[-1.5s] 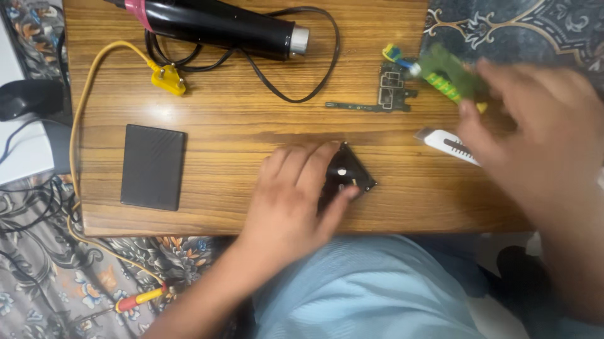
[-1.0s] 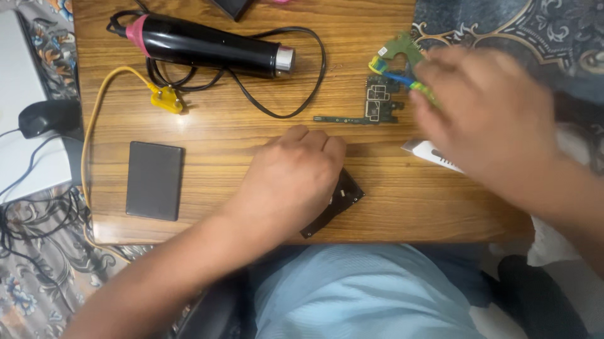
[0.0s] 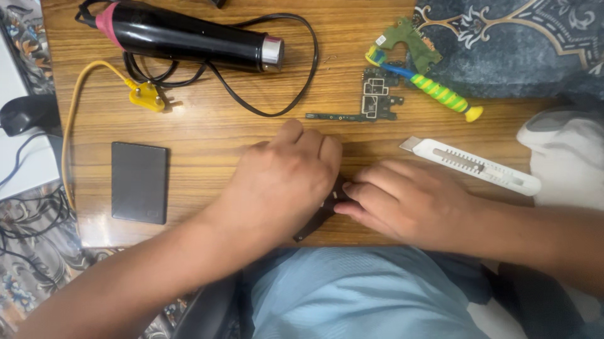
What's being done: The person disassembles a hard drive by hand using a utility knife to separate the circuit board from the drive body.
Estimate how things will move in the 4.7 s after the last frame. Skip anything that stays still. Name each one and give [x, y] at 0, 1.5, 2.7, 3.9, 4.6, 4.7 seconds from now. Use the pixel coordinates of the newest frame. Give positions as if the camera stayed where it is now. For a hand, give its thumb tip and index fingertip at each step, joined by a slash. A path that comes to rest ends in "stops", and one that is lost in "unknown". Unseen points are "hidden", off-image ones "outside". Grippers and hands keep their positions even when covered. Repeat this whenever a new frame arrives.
green hard drive circuit board: [410, 42] [410, 42] [410, 42] [410, 42] [401, 58] [403, 59]
left hand: [317, 174]/[315, 162] [314, 171]/[313, 163] [305, 172]/[303, 166] [276, 106]/[277, 99] [324, 241]/[278, 175] [323, 238]/[275, 175]
right hand: [343, 213]/[352, 192] [345, 213]/[356, 192] [342, 215]/[349, 191] [348, 211]/[356, 186] [411, 74]/[427, 47] [409, 76]/[428, 45]

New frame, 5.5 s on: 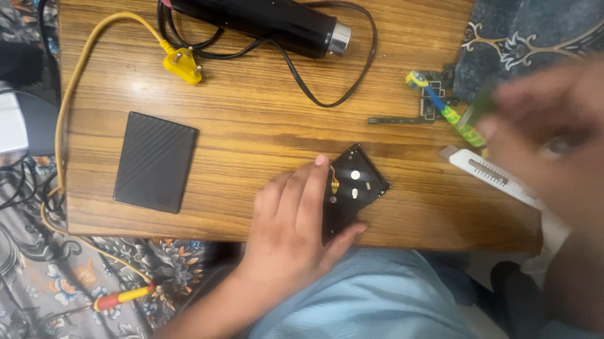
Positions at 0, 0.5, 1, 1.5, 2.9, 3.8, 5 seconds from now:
black hard drive body: [347, 191] [348, 194] [354, 202] [349, 224] [344, 207] [350, 222] [346, 224]
green hard drive circuit board: [479, 109] [365, 175] [471, 203] [461, 230] [414, 221] [370, 198] [366, 201]
left hand: [358, 229]/[318, 157] [353, 224]/[321, 163] [360, 234]/[300, 174] [363, 252]/[286, 206] [345, 232]/[321, 173] [348, 231]/[337, 190] [331, 218]/[327, 192]
right hand: [484, 123]/[492, 105] [371, 191]/[382, 169] [460, 209]/[464, 190] [454, 238]/[433, 219] [407, 231]/[433, 198] [374, 212]/[395, 181] [396, 228]/[402, 183]

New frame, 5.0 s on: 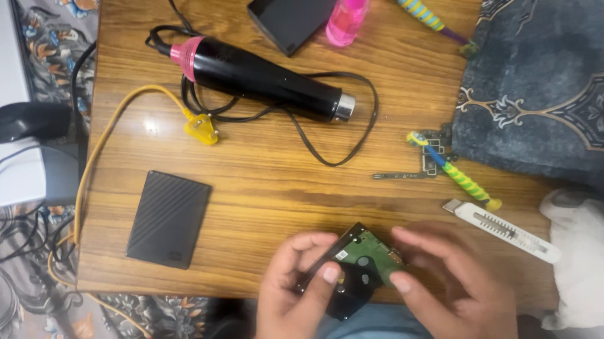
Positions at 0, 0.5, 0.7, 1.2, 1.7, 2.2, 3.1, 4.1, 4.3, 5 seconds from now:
black hard drive body: [349, 271] [354, 274] [354, 275] [354, 274] [356, 275] [356, 274] [356, 275] [349, 265] [349, 252] [343, 239]
green hard drive circuit board: [369, 250] [367, 255] [366, 255] [367, 258] [367, 258] [367, 257] [367, 257] [360, 240] [364, 227] [361, 220]
left hand: [335, 267]/[331, 240] [333, 270]/[328, 233] [334, 264]/[332, 230] [336, 270]/[334, 236] [338, 275]/[333, 238] [339, 275]/[333, 238] [346, 282]/[336, 239] [358, 284]/[328, 223] [370, 298]/[321, 217] [352, 272]/[319, 210]
right hand: [399, 278]/[402, 234] [401, 287]/[396, 245] [397, 291]/[396, 245] [388, 286]/[386, 243] [381, 281]/[386, 245] [380, 276]/[384, 241] [378, 276]/[376, 249] [385, 267]/[375, 241] [387, 256]/[374, 235] [415, 131]/[419, 119]

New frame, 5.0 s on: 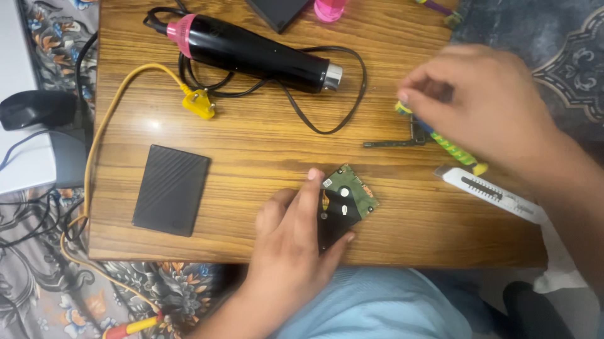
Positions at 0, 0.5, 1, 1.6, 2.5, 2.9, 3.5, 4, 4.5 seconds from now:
tiny silver screw: hidden [376, 91] [377, 93] [350, 165] [351, 165] [349, 164] [349, 165] [354, 163] [348, 167]
left hand: [345, 238]/[310, 174] [361, 236]/[335, 182] [375, 242]/[354, 182] [373, 244]/[351, 182] [368, 244]/[350, 184] [369, 244]/[349, 182] [369, 244]/[350, 183] [371, 242]/[351, 186] [371, 242]/[351, 180]
right hand: [402, 97]/[407, 85] [388, 93]/[393, 87] [383, 93]/[392, 89] [356, 168]/[353, 163] [358, 170]/[354, 159] [359, 169]/[355, 160] [358, 169]/[356, 163] [362, 167]/[358, 161] [355, 170]/[349, 163]

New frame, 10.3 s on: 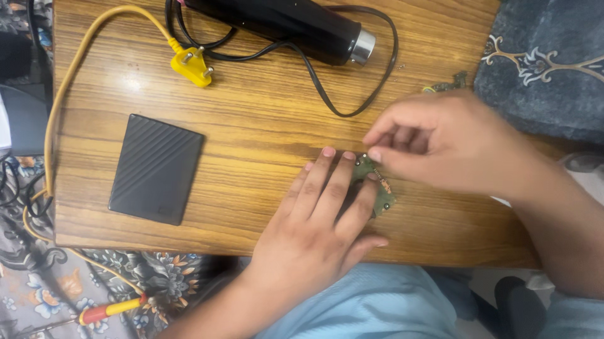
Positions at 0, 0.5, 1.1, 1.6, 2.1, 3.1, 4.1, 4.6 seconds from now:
left hand: [382, 242]/[372, 179] [382, 243]/[372, 178] [381, 243]/[372, 179] [382, 243]/[372, 179] [382, 242]/[367, 176] [352, 162]/[352, 140] [368, 159]/[369, 145] [360, 159]/[364, 145]
right hand: [378, 157]/[373, 145] [370, 166]/[368, 158] [370, 164]/[367, 150] [363, 161]/[364, 151] [369, 152]/[367, 141] [393, 241]/[402, 204] [393, 232]/[396, 218] [394, 226]/[397, 209]

